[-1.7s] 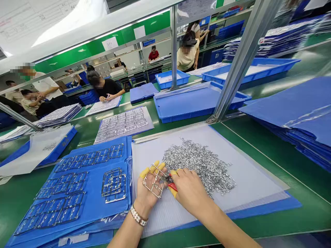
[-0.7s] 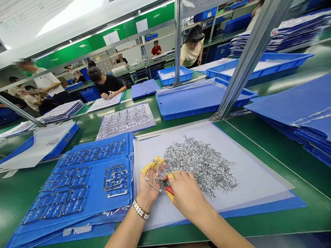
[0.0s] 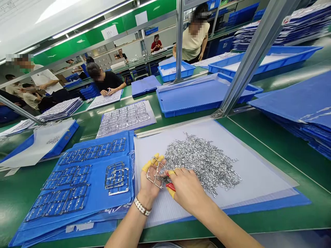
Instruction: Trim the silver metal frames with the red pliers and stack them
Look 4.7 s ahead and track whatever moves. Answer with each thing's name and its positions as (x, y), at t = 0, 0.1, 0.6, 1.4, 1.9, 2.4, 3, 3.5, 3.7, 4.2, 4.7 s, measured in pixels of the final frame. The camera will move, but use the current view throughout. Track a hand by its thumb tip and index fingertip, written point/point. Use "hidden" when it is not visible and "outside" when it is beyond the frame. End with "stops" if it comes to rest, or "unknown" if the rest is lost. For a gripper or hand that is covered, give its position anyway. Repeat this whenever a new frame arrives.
red pliers: (169, 185) (169, 184) (170, 185) (181, 181) hidden hidden (164, 183) (167, 182) (166, 181) (164, 182) (168, 178)
silver metal frame: (157, 172) (156, 172) (157, 172) (158, 167) (119, 182) (114, 177) stops
silver metal frame: (119, 145) (119, 145) (119, 145) (119, 145) (119, 145) (117, 147) (153, 170) (159, 172) stops
left hand: (153, 161)/(157, 155) (153, 160)/(157, 154) (153, 161)/(157, 154) (151, 154)/(156, 147) (123, 170)/(124, 160) (124, 153)/(125, 138) (145, 157)/(158, 153) (154, 160)/(164, 156) (152, 159)/(163, 156) stops
right hand: (171, 183)/(169, 175) (171, 183)/(168, 175) (176, 184)/(173, 180) (181, 180)/(177, 169) unknown

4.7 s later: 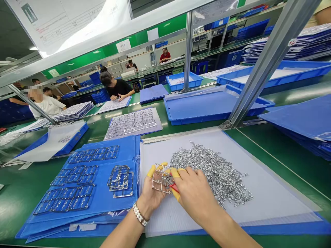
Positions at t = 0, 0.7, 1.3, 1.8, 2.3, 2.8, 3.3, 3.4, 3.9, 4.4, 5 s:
red pliers: (173, 185) (171, 180) (181, 184) (179, 182) (179, 183) (177, 183) (178, 192) (177, 191) (188, 175) (162, 190) (169, 186)
silver metal frame: (162, 179) (166, 181) (165, 180) (166, 181) (166, 181) (165, 180) (166, 178) (166, 178) (170, 174) (161, 172) (160, 180)
left hand: (157, 165)/(167, 163) (160, 167)/(169, 167) (158, 165)/(171, 166) (160, 166)/(172, 167) (160, 166)/(172, 167) (159, 166)/(171, 166) (160, 164)/(171, 165) (160, 164)/(171, 165) (172, 176)/(170, 164) (157, 167)/(162, 160) (157, 168)/(162, 160)
right hand: (173, 182)/(172, 172) (178, 177)/(174, 173) (185, 182)/(183, 175) (184, 180)/(181, 174) (183, 181)/(181, 175) (186, 180)/(181, 176) (183, 190)/(180, 183) (183, 189)/(180, 184) (180, 176)/(180, 175) (170, 185)/(161, 177) (170, 185)/(168, 175)

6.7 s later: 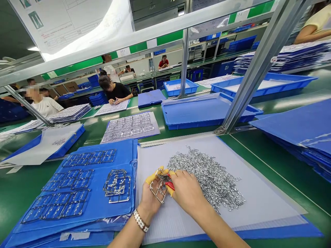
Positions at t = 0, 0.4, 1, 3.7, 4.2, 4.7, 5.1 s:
red pliers: (168, 183) (175, 186) (174, 189) hidden hidden (169, 188) (165, 193)
silver metal frame: (159, 186) (158, 185) (161, 184) (119, 186) (115, 184) stops
silver metal frame: (110, 156) (110, 156) (110, 156) (110, 156) (108, 157) (134, 171) (156, 182)
left hand: (156, 174)/(162, 168) (154, 172)/(162, 167) (157, 172)/(163, 167) (122, 182)/(123, 168) (112, 165)/(117, 148) (123, 159)/(138, 153) (153, 169)/(163, 167)
right hand: (171, 183)/(171, 178) (177, 185)/(178, 182) (181, 189)/(179, 186) unknown

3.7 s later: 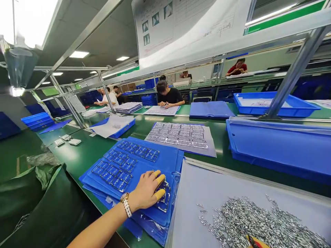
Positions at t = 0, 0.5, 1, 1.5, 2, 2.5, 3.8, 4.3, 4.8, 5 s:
red pliers: hidden hidden (231, 241) (220, 242) (223, 241) (227, 240) outside outside outside outside
silver metal frame: (153, 155) (151, 155) (182, 187) (207, 217) (216, 215) (205, 223) (214, 230) (215, 231) (213, 225) (212, 225)
left hand: (163, 188)/(166, 175) (153, 165)/(160, 150) (173, 168)/(190, 169) (205, 198)/(222, 205) (208, 201)/(227, 213) (201, 198)/(222, 214) (209, 205)/(227, 217) (211, 206)/(229, 220) (207, 200)/(224, 211) (207, 200)/(224, 211)

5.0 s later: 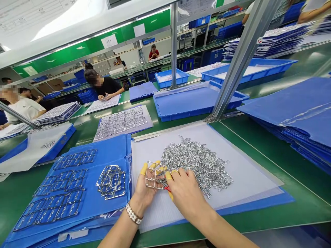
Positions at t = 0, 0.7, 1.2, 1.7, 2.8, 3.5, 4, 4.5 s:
red pliers: (167, 186) (168, 186) (166, 185) (172, 169) (160, 180) (162, 181) (165, 174) (165, 175)
silver metal frame: (155, 176) (154, 175) (155, 175) (162, 176) (152, 175) (152, 175) (155, 177) (156, 177)
left hand: (149, 162)/(160, 161) (147, 161)/(159, 160) (148, 162)/(160, 161) (167, 182)/(163, 162) (149, 163)/(156, 158) (149, 164)/(156, 157) (152, 164)/(157, 159) (154, 167)/(157, 160)
right hand: (171, 184)/(168, 176) (171, 184)/(168, 175) (174, 183)/(169, 179) (162, 173)/(163, 169) (160, 181)/(160, 173) (164, 179)/(163, 173) (166, 173)/(167, 167) (167, 174)/(167, 168)

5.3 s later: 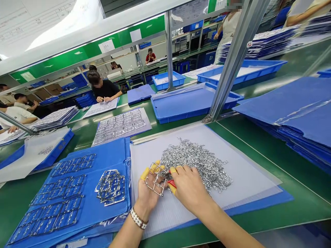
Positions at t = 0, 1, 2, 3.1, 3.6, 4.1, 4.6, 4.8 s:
red pliers: (170, 181) (169, 180) (167, 188) hidden hidden hidden (161, 191) (161, 192)
silver metal frame: (156, 179) (154, 178) (154, 175) (113, 186) (108, 186) stops
silver metal frame: (89, 161) (89, 161) (89, 161) (89, 161) (90, 162) (124, 170) (150, 179) (153, 181)
left hand: (150, 167)/(158, 162) (148, 166)/(155, 160) (147, 165)/(154, 158) (109, 178)/(109, 164) (97, 165)/(98, 150) (107, 160)/(127, 151) (143, 167)/(155, 163) (146, 168)/(159, 165)
right hand: (171, 180)/(173, 174) (170, 179)/(171, 173) (167, 187)/(168, 179) unknown

